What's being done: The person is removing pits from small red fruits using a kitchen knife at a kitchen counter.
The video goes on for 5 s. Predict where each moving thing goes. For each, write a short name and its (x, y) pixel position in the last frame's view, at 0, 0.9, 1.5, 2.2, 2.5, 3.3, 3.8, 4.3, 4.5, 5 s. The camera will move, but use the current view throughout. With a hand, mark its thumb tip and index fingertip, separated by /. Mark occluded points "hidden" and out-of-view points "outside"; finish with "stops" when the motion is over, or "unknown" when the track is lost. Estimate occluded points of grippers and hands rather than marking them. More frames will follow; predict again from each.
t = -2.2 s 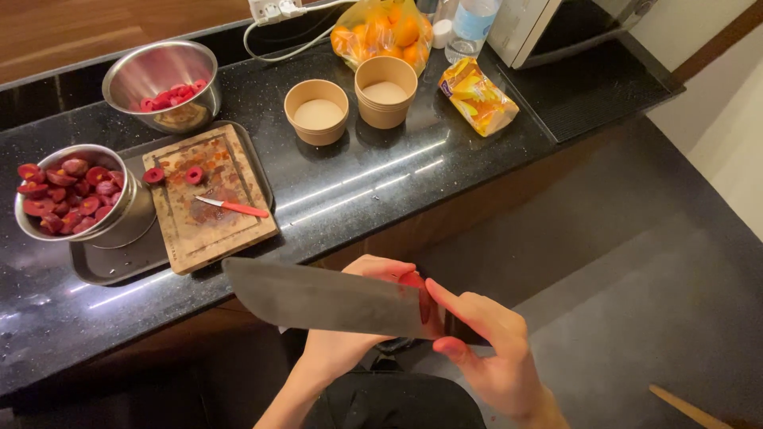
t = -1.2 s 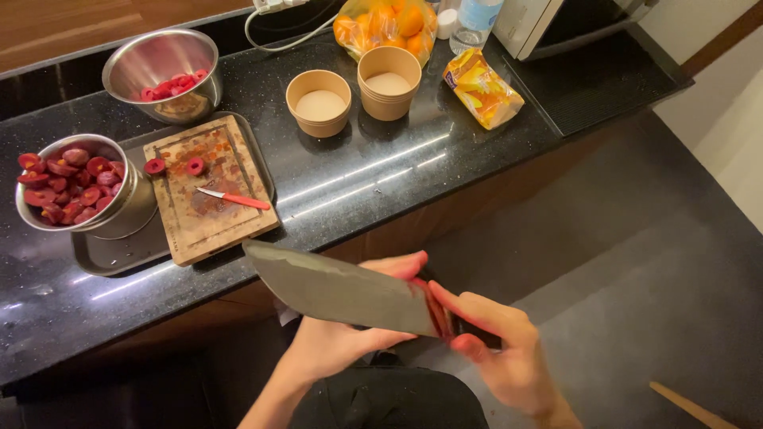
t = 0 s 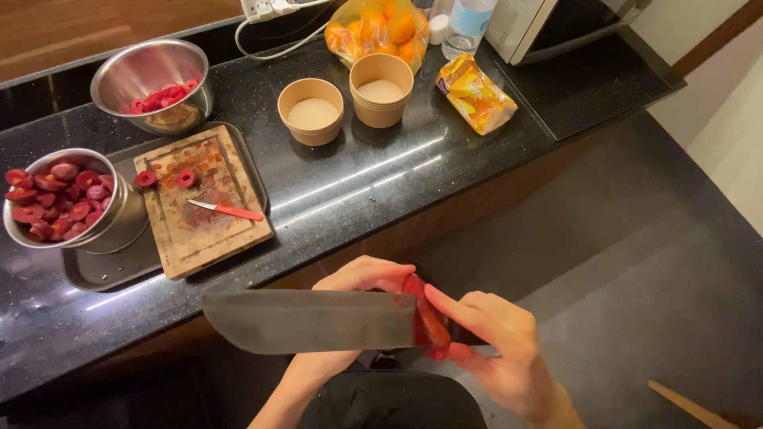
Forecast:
large kitchen knife: (342, 321) (345, 323) (340, 324) (354, 300) (344, 326) (360, 296) (332, 324) (350, 305) (353, 305) (359, 296)
red plum half: (411, 288) (419, 300) (415, 289) (426, 276) (421, 283) (423, 288) (416, 283) (407, 276) (409, 278) (415, 273)
left hand: (400, 311)/(405, 264) (398, 357)/(414, 293) (396, 301)/(408, 274) (419, 333)/(427, 263) (408, 304)/(417, 264) (412, 330)/(400, 275) (399, 291)/(408, 263) (401, 295)/(405, 254) (396, 288)/(404, 258) (407, 291)/(408, 256)
right hand: (436, 353)/(438, 289) (446, 354)/(431, 298) (442, 344)/(436, 282) (442, 335)/(448, 280) (434, 352)/(447, 276) (461, 342)/(443, 288) (432, 343)/(430, 290) (439, 346)/(435, 275) (441, 344)/(437, 277) (451, 339)/(445, 270)

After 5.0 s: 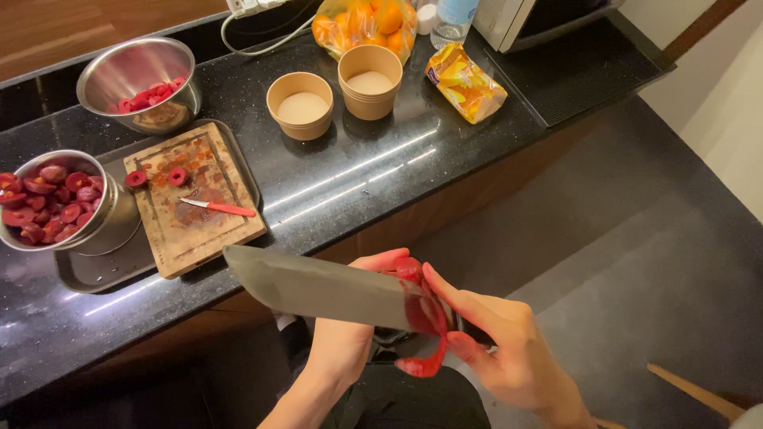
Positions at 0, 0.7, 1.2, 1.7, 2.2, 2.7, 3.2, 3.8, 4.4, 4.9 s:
large kitchen knife: (349, 296) (346, 292) (347, 296) (399, 240) (435, 223) (330, 282) (334, 288) (338, 297) (389, 247) (433, 231)
red plum half: (407, 271) (406, 269) (409, 280) (399, 282) (368, 261) (381, 263) (385, 273) (393, 283) (372, 280) (250, 223)
left hand: (398, 289)/(400, 254) (401, 304)/(399, 255) (401, 322)/(401, 269) (397, 301)/(404, 267) (353, 266)/(366, 239) (380, 294)/(370, 251) (379, 305)/(372, 261) (381, 317)/(382, 272) (376, 301)/(383, 284) (232, 230)/(243, 209)
right hand: (443, 335)/(435, 266) (434, 335)/(435, 260) (442, 339)/(433, 278) (453, 298)/(445, 254) (459, 274)/(471, 235) (401, 327)/(405, 265) (411, 332)/(414, 263) (427, 339)/(420, 276) (448, 318)/(434, 272) (458, 285)/(458, 244)

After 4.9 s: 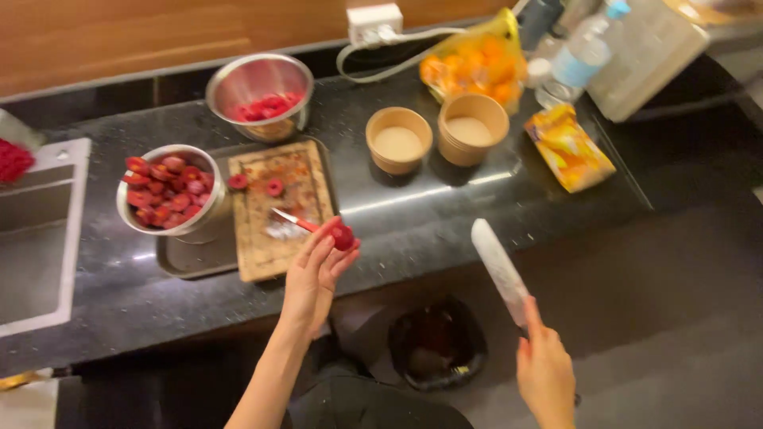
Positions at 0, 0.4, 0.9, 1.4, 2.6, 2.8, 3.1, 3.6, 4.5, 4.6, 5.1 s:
large kitchen knife: (507, 280) (468, 181) (407, 156) (310, 157) (434, 347) (437, 344) (433, 351) (442, 343) (429, 351) (436, 342) (429, 360)
red plum half: (341, 236) (271, 111) hidden hidden hidden hidden hidden hidden hidden hidden hidden
red plum half: (274, 187) (274, 187) (307, 179) (344, 170) (495, 348) (500, 336) (499, 334) (502, 339) (513, 350) (521, 346) (510, 340)
left hand: (326, 240)/(336, 220) (286, 109)/(269, 101) (311, 191)/(311, 169) (346, 193)/(346, 166) (472, 383)/(490, 330) (490, 391)/(496, 313) (492, 380)/(489, 314) (480, 387)/(499, 318) (487, 370)/(511, 334) (496, 379)/(524, 329) (489, 361)/(499, 316)
right hand: (523, 342)/(532, 301) (459, 236)/(484, 207) (400, 204)/(421, 178) (338, 201)/(354, 160) (524, 415)/(503, 353) (518, 415)/(518, 350) (513, 416)/(524, 339) (533, 414)/(528, 343) (525, 413)/(519, 348) (530, 409)/(523, 342) (516, 421)/(529, 350)

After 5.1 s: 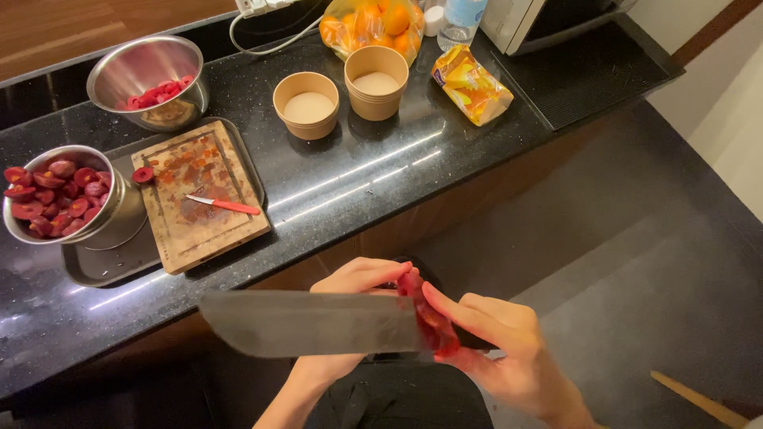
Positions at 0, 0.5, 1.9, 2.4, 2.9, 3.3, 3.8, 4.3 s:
large kitchen knife: (340, 324) (346, 314) (342, 330) (339, 327) (346, 313) (350, 304) (345, 314) (349, 299)
left hand: (397, 310)/(402, 266) (402, 339)/(402, 275) (394, 307)/(415, 281) (402, 312)/(413, 268) (421, 342)/(414, 271) (411, 332)/(406, 274) (396, 289)/(413, 262) (409, 320)/(406, 263)
right hand: (434, 360)/(430, 290) (445, 352)/(438, 287) (444, 359)/(433, 293) (437, 359)/(432, 293) (439, 350)/(437, 286) (451, 347)/(439, 288) (433, 341)/(432, 285) (436, 339)/(433, 280)

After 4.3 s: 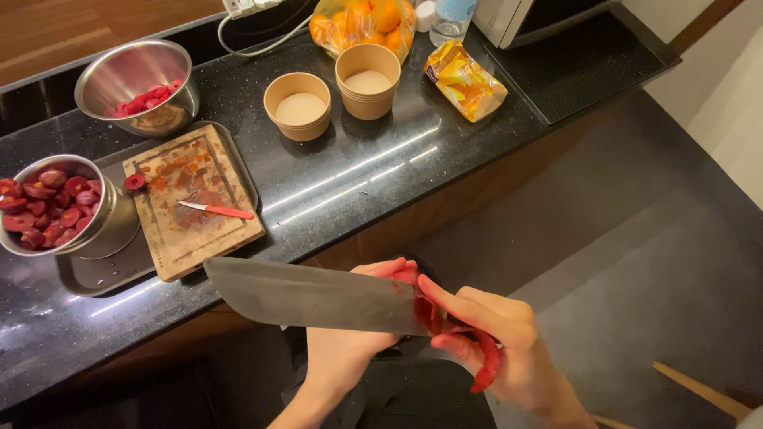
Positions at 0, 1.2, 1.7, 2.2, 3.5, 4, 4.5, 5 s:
large kitchen knife: (343, 302) (350, 299) (356, 291) (350, 307) (352, 292) (352, 280) (453, 230) (437, 260)
red plum half: (405, 279) (413, 277) (412, 279) (413, 278) (413, 275) (413, 276) (375, 267) (309, 259)
left hand: (405, 322)/(401, 264) (412, 312)/(401, 252) (405, 319)/(399, 280) (408, 305)/(410, 260) (408, 299)/(407, 268) (408, 302)/(406, 274) (364, 275)/(370, 246) (297, 263)/(302, 243)
right hand: (432, 341)/(428, 281) (434, 337)/(435, 277) (438, 338)/(435, 276) (433, 344)/(438, 275) (431, 343)/(437, 271) (427, 336)/(435, 278) (475, 270)/(444, 262) (448, 283)/(463, 271)

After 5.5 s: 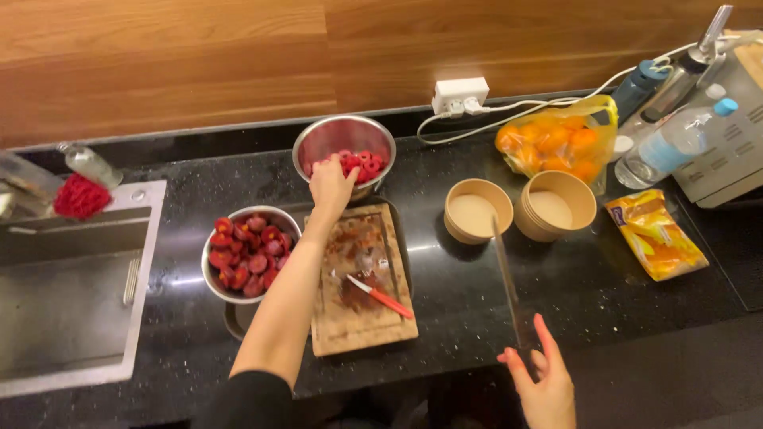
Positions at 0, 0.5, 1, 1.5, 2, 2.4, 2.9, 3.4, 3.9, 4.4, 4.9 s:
large kitchen knife: (511, 298) (498, 260) (433, 267) (520, 371) outside outside outside outside outside outside outside
red plum half: (359, 250) (396, 251) (438, 253) (576, 382) outside outside outside outside outside outside outside
left hand: (359, 169)/(340, 161) (331, 237)/(327, 224) (436, 288)/(442, 257) (556, 413)/(553, 357) outside outside outside outside outside outside outside
right hand: (508, 355)/(540, 318) (484, 308)/(517, 282) (472, 323)/(485, 284) outside/(585, 389) outside outside outside outside outside outside outside

